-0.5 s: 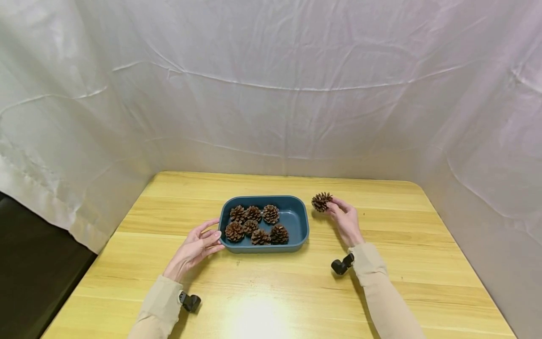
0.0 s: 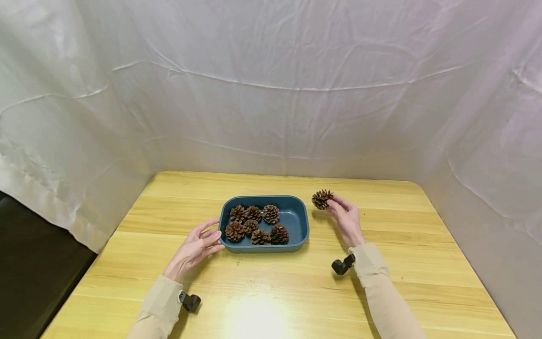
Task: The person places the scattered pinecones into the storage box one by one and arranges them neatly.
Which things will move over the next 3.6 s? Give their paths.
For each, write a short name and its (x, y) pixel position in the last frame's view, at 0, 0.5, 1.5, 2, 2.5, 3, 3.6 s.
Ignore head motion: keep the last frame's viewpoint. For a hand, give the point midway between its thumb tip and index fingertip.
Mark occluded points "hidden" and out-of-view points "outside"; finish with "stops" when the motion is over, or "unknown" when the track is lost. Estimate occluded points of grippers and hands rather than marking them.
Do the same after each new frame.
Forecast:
brown pinecone: (322, 200) (319, 197) (308, 198) (301, 201) (295, 203) (294, 204) hidden
right hand: (331, 198) (328, 195) (317, 196) (310, 199) (305, 202) (303, 202) unknown

